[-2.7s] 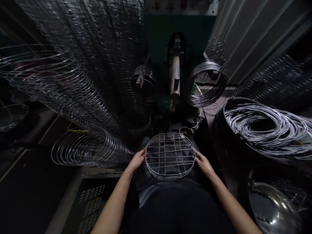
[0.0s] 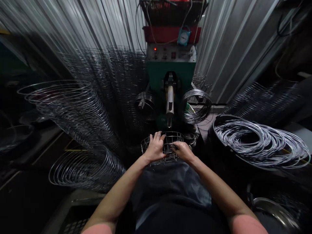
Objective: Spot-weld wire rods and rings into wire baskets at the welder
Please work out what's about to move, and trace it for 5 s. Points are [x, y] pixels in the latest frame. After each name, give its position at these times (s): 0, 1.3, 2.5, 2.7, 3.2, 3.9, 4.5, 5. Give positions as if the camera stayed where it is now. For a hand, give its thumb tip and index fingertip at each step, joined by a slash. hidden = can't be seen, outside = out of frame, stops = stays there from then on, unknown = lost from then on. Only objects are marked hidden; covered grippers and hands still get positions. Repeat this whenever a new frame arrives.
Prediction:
round wire grid jig: [163, 146] [164, 139] [164, 131] [165, 130] [163, 143] [169, 140] [169, 134] [167, 132]
wire ring basket frame: [163, 150] [164, 141] [164, 133] [165, 132] [163, 145] [169, 142] [169, 137] [167, 134]
bunch of short wire rods: [173, 148] [171, 137] [192, 150] [188, 159] [167, 144] [173, 143] [173, 136] [184, 151]
left hand: [165, 155]/[165, 136] [166, 142]/[166, 127] [163, 136]/[160, 118] [156, 140]/[152, 123] [159, 150]/[160, 135] [165, 146]/[166, 131] [165, 139]/[164, 126] [165, 136]/[163, 122]
right hand: [171, 148]/[168, 147] [171, 140]/[168, 139] [189, 151]/[189, 150] [186, 161]/[185, 158] [169, 146]/[165, 146] [173, 146]/[169, 144] [172, 137]/[169, 136] [185, 151]/[183, 148]

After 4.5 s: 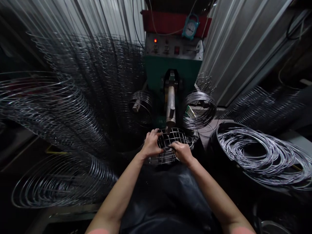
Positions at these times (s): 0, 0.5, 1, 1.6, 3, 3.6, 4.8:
round wire grid jig: [168, 144] [165, 141] [164, 137] hidden [167, 147] [168, 142] [163, 136]
wire ring basket frame: [168, 147] [165, 143] [164, 139] hidden [167, 150] [168, 145] [163, 139]
bunch of short wire rods: [172, 146] [184, 164] [193, 169] [188, 178] [171, 150] [180, 148] [198, 168]
left hand: [163, 149]/[162, 133] [162, 146]/[161, 129] [161, 143]/[157, 125] unknown
right hand: [171, 148]/[168, 146] [185, 164]/[183, 159] [193, 169]/[192, 165] [186, 175]/[185, 172] [172, 154]/[167, 152] [178, 145]/[176, 143] [197, 164]/[196, 162]

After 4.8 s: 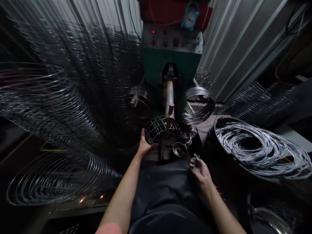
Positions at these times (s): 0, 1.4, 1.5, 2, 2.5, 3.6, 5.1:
round wire grid jig: [162, 132] [164, 150] [164, 150] [164, 144] [164, 140] hidden [161, 149]
wire ring basket frame: [162, 135] [164, 153] [164, 152] [164, 147] [164, 142] hidden [161, 152]
bunch of short wire rods: [196, 162] [170, 155] [170, 154] [169, 146] [169, 139] [189, 173] [167, 154]
left hand: [157, 145]/[143, 129] [160, 157]/[161, 138] [161, 156]/[161, 137] [163, 148]/[161, 131] [163, 142]/[160, 127] unknown
right hand: [195, 158]/[195, 156] [170, 160]/[165, 154] [170, 158]/[165, 154] [169, 148]/[165, 146] [169, 141]/[166, 139] [188, 172]/[186, 172] [167, 159]/[162, 153]

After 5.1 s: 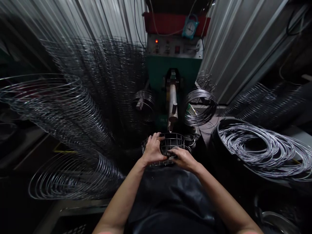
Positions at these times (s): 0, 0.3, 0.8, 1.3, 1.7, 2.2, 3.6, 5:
round wire grid jig: [165, 148] [166, 149] [166, 145] [166, 137] [166, 135] [165, 133] [169, 143] [166, 134]
wire ring basket frame: [165, 151] [166, 151] [166, 147] [166, 140] [166, 138] [165, 136] [169, 145] [166, 137]
bunch of short wire rods: [171, 153] [172, 152] [173, 146] [182, 145] [191, 160] [189, 173] [173, 144] [189, 169]
left hand: [165, 157]/[164, 138] [166, 155]/[165, 137] [168, 147]/[166, 131] [169, 138]/[165, 124] [169, 135]/[165, 122] [156, 143]/[148, 127] [166, 149]/[164, 131] [161, 148]/[143, 131]
right hand: [171, 158]/[166, 152] [174, 156]/[169, 153] [173, 147]/[168, 145] [180, 143]/[178, 143] [190, 157]/[187, 156] [188, 174]/[184, 172] [173, 147]/[169, 145] [188, 172]/[186, 168]

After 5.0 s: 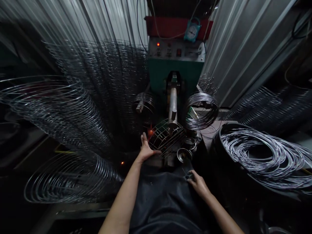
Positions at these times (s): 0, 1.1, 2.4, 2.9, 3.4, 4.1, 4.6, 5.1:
round wire grid jig: [166, 138] [167, 155] [169, 142] [168, 136] [167, 135] [165, 157] [168, 155] [168, 153]
wire ring basket frame: [166, 141] [167, 157] [169, 145] [168, 139] [167, 137] [165, 160] [167, 157] [168, 155]
bunch of short wire rods: [189, 175] [171, 158] [176, 143] [191, 170] [191, 175] [170, 156] [172, 156] [171, 153]
left hand: [160, 152]/[143, 134] [164, 161]/[161, 142] [168, 145]/[164, 130] [167, 138]/[161, 125] [161, 146]/[149, 130] [162, 161]/[164, 141] [165, 159]/[166, 140] [165, 155]/[166, 137]
right hand: [188, 179]/[186, 175] [169, 159]/[165, 158] [173, 145]/[173, 138] [188, 169]/[186, 169] [189, 176]/[187, 171] [167, 157]/[164, 155] [171, 161]/[167, 157] [170, 155]/[168, 155]

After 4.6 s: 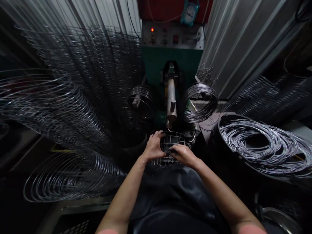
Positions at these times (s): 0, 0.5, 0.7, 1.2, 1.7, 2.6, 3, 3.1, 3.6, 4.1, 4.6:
round wire grid jig: [168, 148] [168, 146] [167, 144] [167, 140] [167, 133] [170, 145] [169, 145] [167, 144] [166, 145] [168, 153] [154, 149]
wire ring basket frame: [168, 151] [168, 149] [167, 147] [167, 143] [167, 136] [170, 148] [169, 148] [167, 147] [166, 147] [164, 163] [20, 187]
bunch of short wire rods: [172, 150] [171, 147] [171, 143] [172, 136] hidden hidden hidden hidden hidden hidden hidden
left hand: [165, 153]/[166, 134] [166, 149]/[166, 131] [166, 146]/[166, 130] [167, 139]/[165, 124] [167, 134]/[160, 115] [168, 146]/[162, 123] [165, 128]/[164, 124] [166, 126]/[163, 127] [164, 124]/[164, 123] [147, 157]/[153, 157] outside
right hand: [172, 154]/[168, 151] [170, 149]/[168, 148] [171, 145]/[168, 145] [171, 138]/[168, 136] [179, 158]/[175, 155] [183, 170]/[179, 169] [181, 128]/[179, 128] [175, 125]/[174, 127] [174, 119]/[174, 122] [171, 136]/[171, 137] [159, 139]/[160, 137]

